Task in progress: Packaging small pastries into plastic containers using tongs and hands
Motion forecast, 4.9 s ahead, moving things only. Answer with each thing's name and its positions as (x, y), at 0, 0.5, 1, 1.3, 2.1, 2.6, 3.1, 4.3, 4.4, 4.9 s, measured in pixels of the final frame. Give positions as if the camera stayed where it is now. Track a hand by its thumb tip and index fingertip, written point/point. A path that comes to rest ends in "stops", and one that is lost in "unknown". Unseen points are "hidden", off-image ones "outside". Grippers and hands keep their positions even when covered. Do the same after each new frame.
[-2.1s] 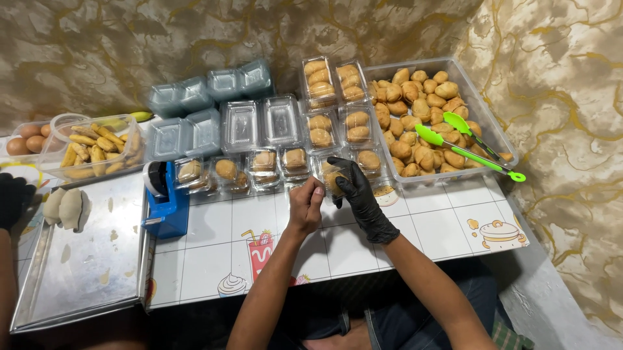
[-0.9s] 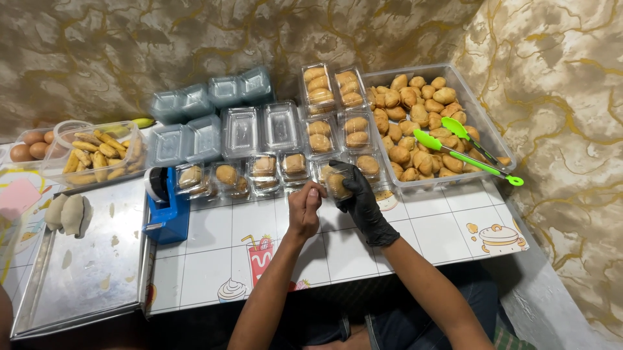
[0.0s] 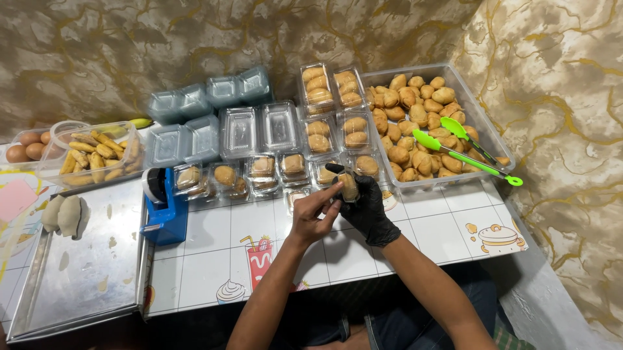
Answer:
small clear clamshell box with a pastry: (347, 186) (344, 182) (335, 187) (317, 197) (299, 195) stops
left hand: (337, 201)/(341, 186) (329, 198)/(335, 185) (320, 191)/(324, 195) (297, 202)/(303, 207) (275, 193)/(281, 202) (279, 195)/(284, 207) (296, 204)/(287, 197) (286, 208)/(281, 204) (279, 205)/(276, 202) (295, 209)/(292, 199)
right hand: (352, 172)/(340, 172) (351, 172)/(346, 156) (341, 181)/(340, 158) (349, 183)/(346, 156) (337, 184)/(342, 158) (329, 190)/(334, 162) (327, 192)/(330, 165) (326, 193)/(328, 167) (325, 193)/(328, 168) (329, 190)/(328, 167)

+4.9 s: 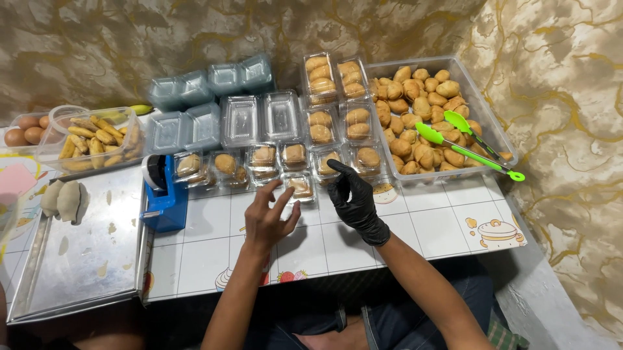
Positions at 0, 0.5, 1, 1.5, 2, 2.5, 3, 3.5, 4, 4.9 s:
empty open clear plastic clamshell: (178, 87) (178, 87) (178, 87) (177, 81) (180, 67) (175, 71) (180, 81) (176, 75) (169, 64) (193, 118)
left hand: (295, 200)/(292, 191) (267, 184)/(264, 173) (209, 111)/(202, 99) (198, 93)/(194, 89) (190, 79)/(191, 76) (194, 86)/(194, 79) (205, 89)/(196, 94) (188, 89)/(188, 84) (174, 81)/(178, 70) (192, 126)/(193, 115)
right hand: (329, 182)/(329, 159) (329, 184)/(328, 161) (317, 197)/(313, 180) (313, 205)/(306, 187) (314, 205)/(306, 185) (316, 201)/(310, 184) (313, 209)/(307, 190) stops

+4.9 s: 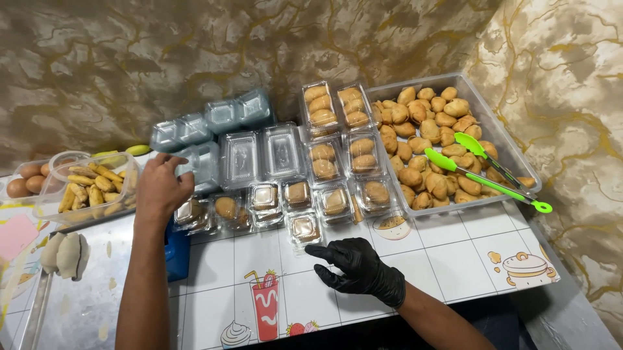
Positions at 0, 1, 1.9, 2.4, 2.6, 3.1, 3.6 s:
empty open clear plastic clamshell: (185, 165) (137, 114) (173, 148) (148, 130) (162, 166) (177, 167) (181, 166)
left hand: (184, 175)/(185, 161) (138, 124)/(142, 116) (177, 161)/(182, 150) (144, 146)/(144, 136) (157, 171)/(162, 162) (193, 182)/(180, 169) (196, 182)/(194, 176)

